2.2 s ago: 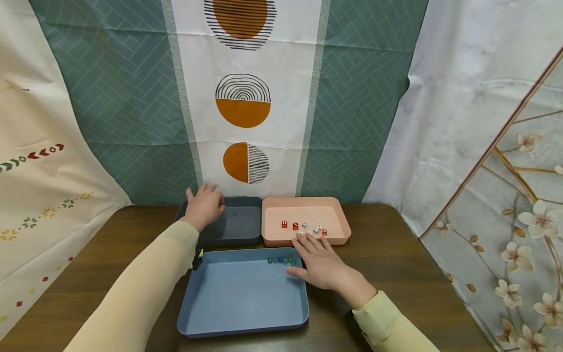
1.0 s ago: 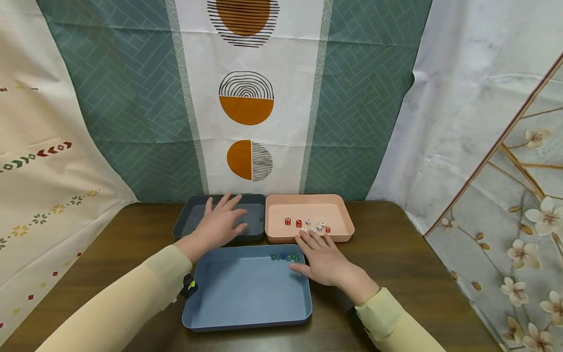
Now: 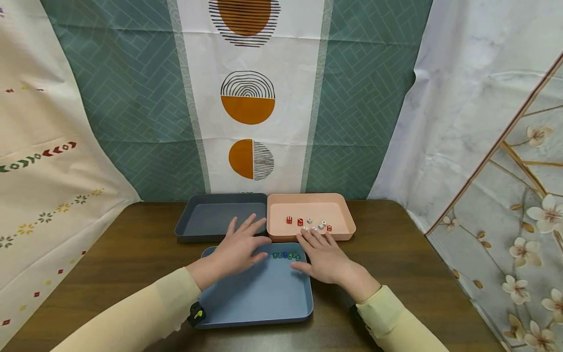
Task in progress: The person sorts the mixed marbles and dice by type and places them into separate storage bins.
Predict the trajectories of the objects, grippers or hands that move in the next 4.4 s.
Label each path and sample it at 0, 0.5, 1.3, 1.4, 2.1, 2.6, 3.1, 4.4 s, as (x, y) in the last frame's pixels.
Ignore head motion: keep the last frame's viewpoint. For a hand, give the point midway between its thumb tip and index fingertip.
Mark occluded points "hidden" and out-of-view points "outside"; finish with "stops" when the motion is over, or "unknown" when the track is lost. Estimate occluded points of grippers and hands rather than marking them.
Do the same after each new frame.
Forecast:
green die: (274, 255) (274, 255) (274, 255) (274, 255) (266, 256) (257, 247) (245, 236) (229, 215)
left hand: (265, 251) (270, 253) (272, 261) (271, 261) (263, 261) (255, 252) (245, 241) (229, 219)

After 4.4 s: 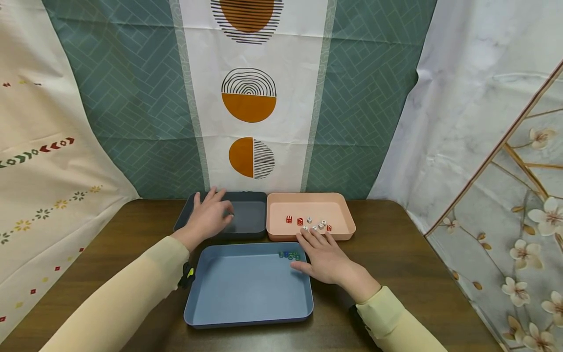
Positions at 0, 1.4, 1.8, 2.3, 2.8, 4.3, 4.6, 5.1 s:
green die: (229, 214) (225, 216) (225, 227) stops
left hand: (229, 218) (224, 216) (224, 213) (232, 217) (254, 233) (276, 255) stops

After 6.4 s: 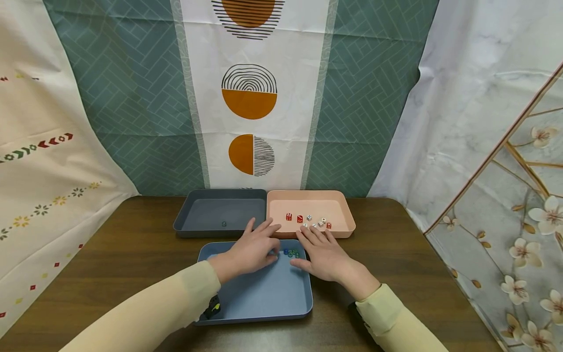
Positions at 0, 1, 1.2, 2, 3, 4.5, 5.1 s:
green die: (274, 253) (243, 214) (237, 212) (226, 206) (221, 203) hidden hidden
left hand: (274, 259) (242, 221) (236, 217) (226, 209) (220, 204) (234, 209) (260, 234)

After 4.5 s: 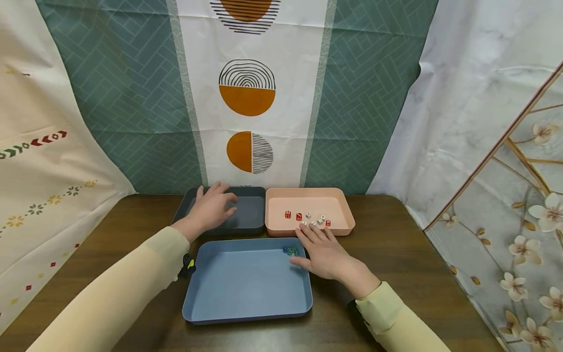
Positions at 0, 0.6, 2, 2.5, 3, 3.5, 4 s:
blue die: (285, 249) (285, 249) (285, 249) (281, 250) (280, 251) (278, 249) (272, 240)
left hand: (232, 208) (259, 232) (284, 254) (278, 254) (276, 256) (276, 255) (272, 248)

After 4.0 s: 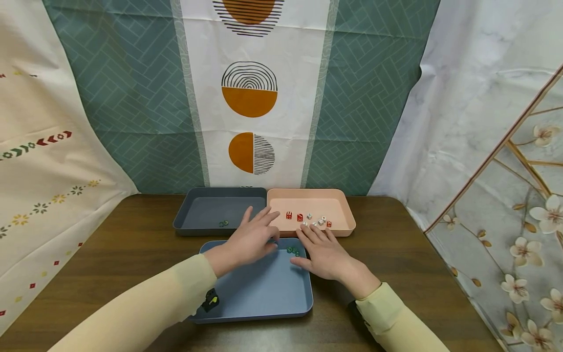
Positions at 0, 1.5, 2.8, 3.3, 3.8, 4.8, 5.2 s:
blue die: (274, 241) (230, 207) (220, 202) (218, 202) (217, 201) hidden hidden
left hand: (273, 248) (230, 211) (218, 204) (216, 205) (215, 203) (227, 201) (246, 213)

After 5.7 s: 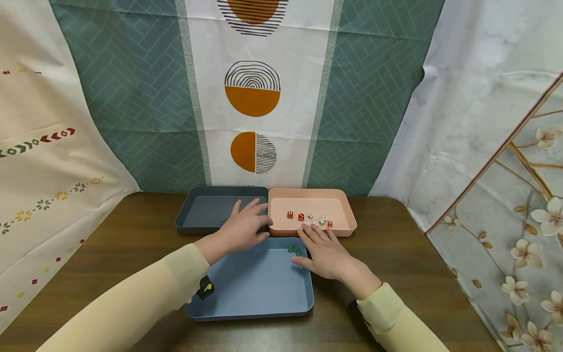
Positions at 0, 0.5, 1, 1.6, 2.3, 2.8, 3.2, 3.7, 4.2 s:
green die: (290, 250) (290, 250) (290, 250) (290, 250) (290, 250) (286, 250) (283, 249) (273, 238) (259, 224)
left hand: (266, 232) (274, 244) (277, 246) (280, 251) (287, 254) (284, 255) (282, 255) (273, 245) (259, 231)

